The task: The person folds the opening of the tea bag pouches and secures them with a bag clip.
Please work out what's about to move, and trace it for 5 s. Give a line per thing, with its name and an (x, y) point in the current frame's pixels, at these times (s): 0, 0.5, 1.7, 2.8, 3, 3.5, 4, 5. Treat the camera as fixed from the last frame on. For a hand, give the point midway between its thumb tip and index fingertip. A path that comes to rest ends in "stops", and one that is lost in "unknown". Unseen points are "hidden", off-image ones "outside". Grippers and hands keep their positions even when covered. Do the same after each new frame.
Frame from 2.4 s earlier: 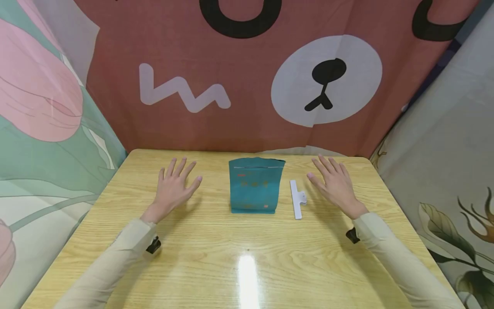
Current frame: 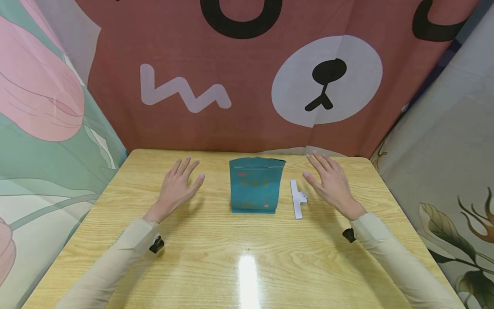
right hand: (308, 165) (308, 165) (304, 163) (299, 163) (299, 163) (296, 163) (292, 164) (288, 164)

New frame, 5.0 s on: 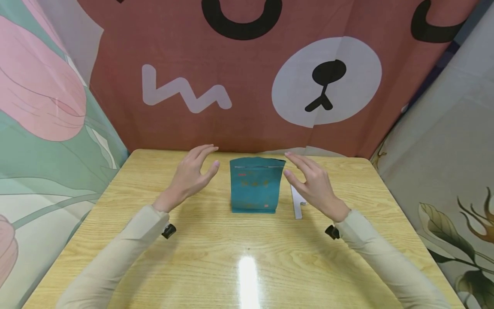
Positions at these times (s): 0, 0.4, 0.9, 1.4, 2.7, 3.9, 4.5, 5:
left hand: (221, 156) (227, 155) (235, 154) (247, 156) (254, 160) stops

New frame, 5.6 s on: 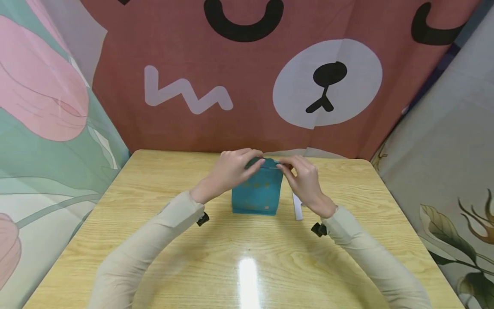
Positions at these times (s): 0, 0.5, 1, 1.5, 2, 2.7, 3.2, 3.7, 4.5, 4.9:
left hand: (266, 161) (276, 164) (277, 163) (277, 162) (277, 162) (278, 164) stops

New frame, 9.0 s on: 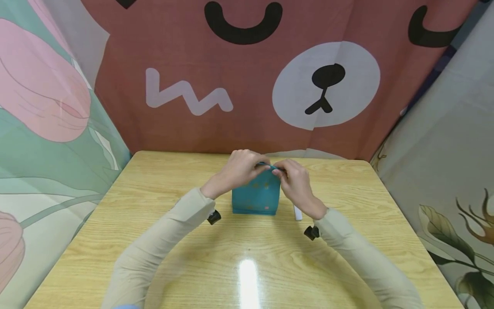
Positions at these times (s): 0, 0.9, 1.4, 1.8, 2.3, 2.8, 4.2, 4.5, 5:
right hand: (275, 170) (277, 172) (278, 170) (277, 171) (277, 172) (277, 172) (284, 178) (287, 180) (293, 182)

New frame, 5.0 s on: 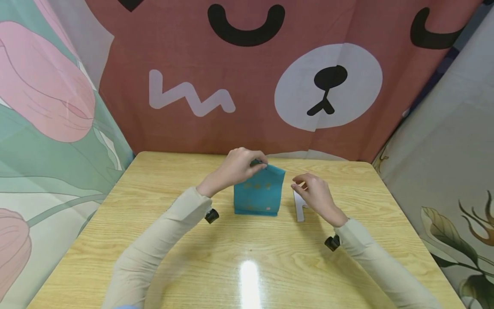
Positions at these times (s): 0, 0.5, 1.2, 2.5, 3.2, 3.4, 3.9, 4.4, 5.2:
right hand: (294, 183) (299, 188) (302, 192) (305, 201) (304, 201) (305, 199) (305, 196) (306, 195) (306, 192)

